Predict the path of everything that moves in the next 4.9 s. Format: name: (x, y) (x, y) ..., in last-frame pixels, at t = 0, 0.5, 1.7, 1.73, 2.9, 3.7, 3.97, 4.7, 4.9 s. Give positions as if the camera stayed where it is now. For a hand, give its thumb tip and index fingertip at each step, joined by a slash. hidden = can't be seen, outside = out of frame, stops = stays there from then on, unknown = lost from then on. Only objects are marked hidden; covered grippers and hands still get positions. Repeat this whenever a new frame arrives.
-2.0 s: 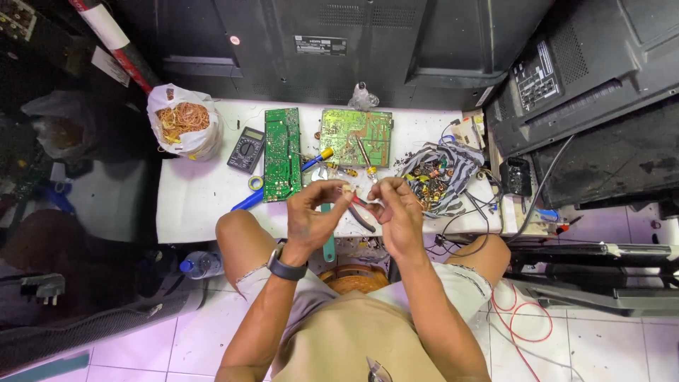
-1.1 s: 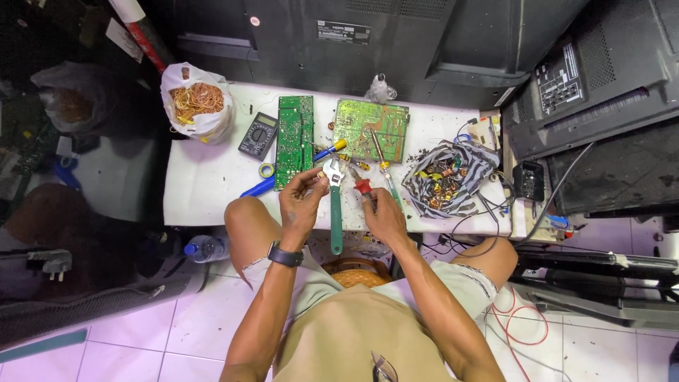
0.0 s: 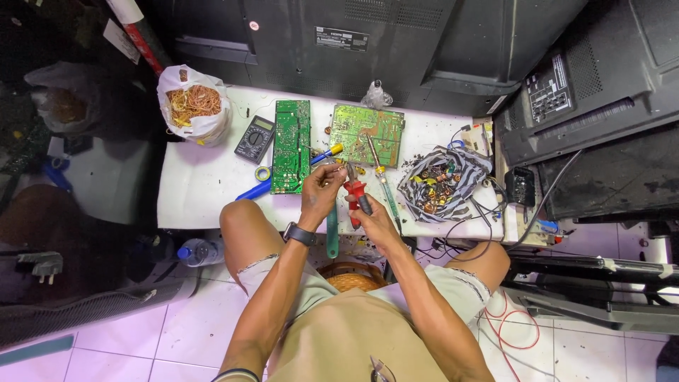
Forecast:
red-handled pliers: (355, 190) (354, 191) (341, 194) (341, 194) (338, 191) (351, 179) (343, 187) (318, 195) (322, 194)
small copper wire coil: (343, 171) (341, 175) (332, 178) (332, 178) (322, 172) (308, 165) (325, 166) (302, 170) (307, 172)
left hand: (344, 171)/(339, 164) (346, 175)/(341, 166) (334, 179)/(331, 170) (334, 180)/(331, 170) (324, 174)/(320, 166) (311, 169)/(309, 160) (325, 172)/(320, 157) (304, 174)/(300, 164) (312, 178)/(301, 165)
right hand: (348, 212)/(346, 199) (348, 211)/(346, 202) (342, 213)/(340, 206) (342, 213)/(339, 207) (336, 203)/(338, 210) (341, 193)/(343, 199) (334, 203)/(338, 198) (322, 208)/(317, 206) (329, 208)/(323, 205)

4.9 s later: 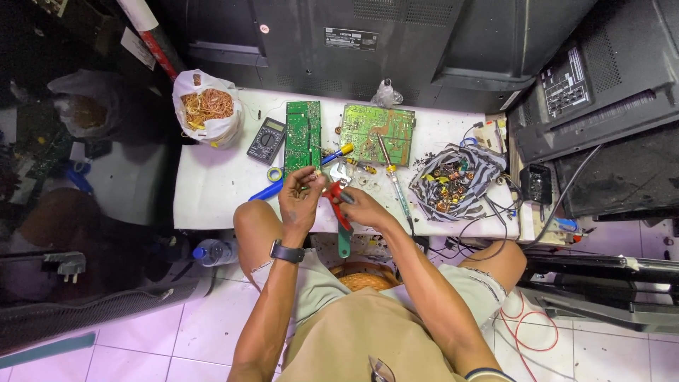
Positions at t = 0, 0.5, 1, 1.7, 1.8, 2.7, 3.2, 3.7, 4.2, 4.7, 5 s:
red-handled pliers: (333, 193) (368, 195) (397, 208) stops
small copper wire coil: (317, 172) (349, 186) (353, 189) (369, 195) (370, 194) (383, 200) (386, 206) (387, 199) stops
left hand: (322, 178)/(311, 165) (355, 195)/(342, 189) (357, 198)/(343, 190) (369, 205)/(362, 184) (370, 205)/(364, 185) (383, 208)/(381, 189) (385, 212)/(385, 195) (391, 206)/(383, 191) (390, 205)/(383, 196) (390, 206)/(385, 196) (390, 206)/(391, 197)
right hand: (339, 208)/(334, 205) (362, 205)/(367, 206) (356, 198)/(365, 185) (372, 207)/(377, 198) (374, 204)/(379, 198) (393, 203)/(394, 199) (388, 209)/(396, 200) (397, 200)/(392, 196) (396, 204)/(387, 197) stops

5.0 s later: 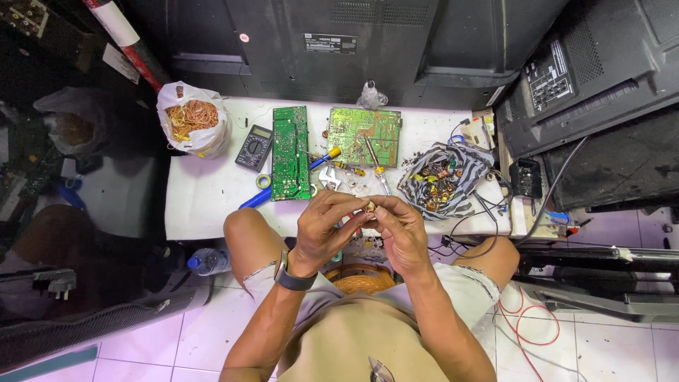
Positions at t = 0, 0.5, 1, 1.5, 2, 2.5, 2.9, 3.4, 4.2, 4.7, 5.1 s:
left hand: (368, 211)/(367, 203) (369, 216)/(369, 207) (367, 215)/(366, 203) (367, 214)/(364, 202) (367, 214)/(364, 201) (366, 213)/(369, 207) (358, 212)/(353, 199) (363, 217)/(353, 218) (359, 213)/(358, 211) (359, 212)/(361, 213) (361, 215)/(364, 217)
right hand: (379, 210)/(369, 201) (380, 211)/(373, 208) (383, 210)/(377, 209) (379, 214)/(373, 206) (378, 213)/(372, 207) (376, 213)/(377, 200) (369, 224)/(385, 199) (375, 221)/(388, 203) (379, 218)/(375, 201) (377, 225)/(379, 208) (374, 226)/(379, 210)

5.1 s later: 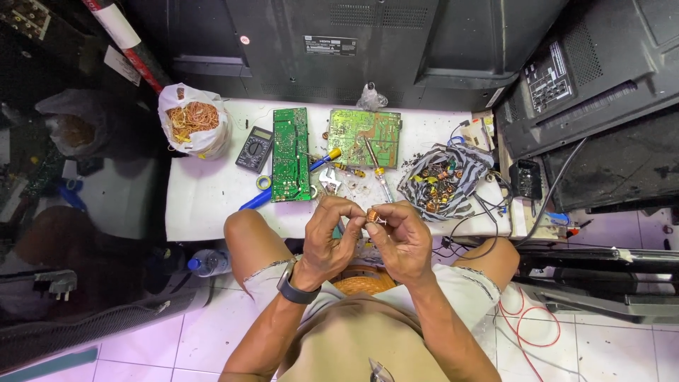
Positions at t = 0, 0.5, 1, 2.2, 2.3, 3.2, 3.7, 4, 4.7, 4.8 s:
small copper wire coil: (372, 215) (373, 213) (368, 209) (365, 210) (365, 210) (368, 209) (365, 202) (366, 197) (373, 204) (371, 205)
left hand: (360, 215)/(363, 217) (360, 209)/(363, 209) (359, 212)/(363, 195) (360, 213)/(361, 199) (360, 213)/(360, 200) (365, 215)/(363, 200) (365, 207)/(360, 192) (360, 203)/(362, 186) (361, 209)/(366, 194) (358, 205)/(347, 194)
right hand: (373, 226)/(377, 210) (371, 220)/(376, 202) (370, 216)/(373, 200) (377, 209)/(378, 209) (377, 210)/(377, 210) (380, 210)/(378, 208) (370, 217)/(368, 207) (371, 214)/(371, 199) stops

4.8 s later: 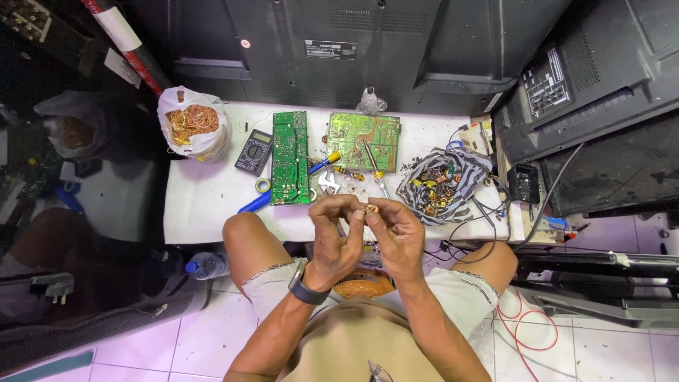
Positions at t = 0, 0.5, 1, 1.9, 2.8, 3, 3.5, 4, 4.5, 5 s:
small copper wire coil: (371, 209) (374, 213) (393, 212) (393, 233) (371, 249) (364, 251) (370, 245) (383, 242) stops
left hand: (358, 210)/(347, 199) (355, 214)/(353, 196) (371, 217)/(370, 211) (384, 252)/(388, 256) (372, 256)/(371, 239) (366, 257)/(365, 242) (365, 254)/(364, 236) (383, 249)/(380, 238) (381, 243)/(378, 228) (380, 244)/(378, 231)
right hand: (371, 213)/(372, 198) (372, 219)/(374, 205) (395, 217)/(394, 198) (405, 211)/(390, 212) (383, 253)/(380, 242) (374, 261)/(372, 254) (383, 251)/(384, 247) (393, 245)/(392, 245) (398, 241)/(396, 240) (388, 244)/(394, 234)

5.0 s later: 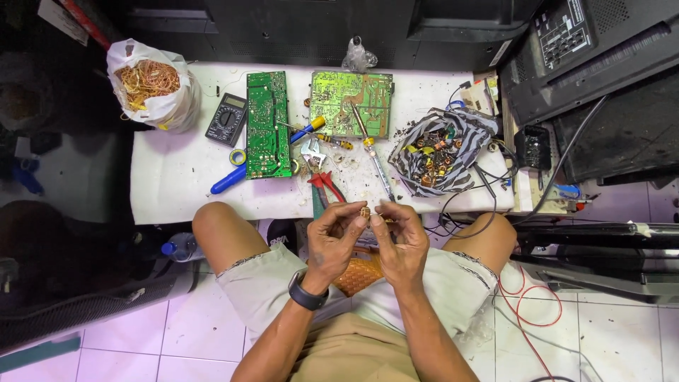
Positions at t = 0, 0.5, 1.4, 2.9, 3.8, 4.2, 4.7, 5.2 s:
small copper wire coil: (365, 212) (371, 219) (364, 230) (370, 227) (368, 229) stops
left hand: (365, 217)/(362, 202) (373, 224)/(371, 212) (366, 237)/(363, 223) (364, 229)/(366, 224) (368, 237)/(369, 222) (363, 233)/(361, 216) (370, 238)/(366, 219) (364, 236)/(362, 218)
right hand: (375, 216)/(381, 204) (386, 218)/(377, 220) (376, 233)/(369, 225) (374, 243)/(380, 237) (386, 240)/(406, 244) (384, 235)/(378, 225) (389, 235)/(402, 247) (380, 245)/(387, 238)

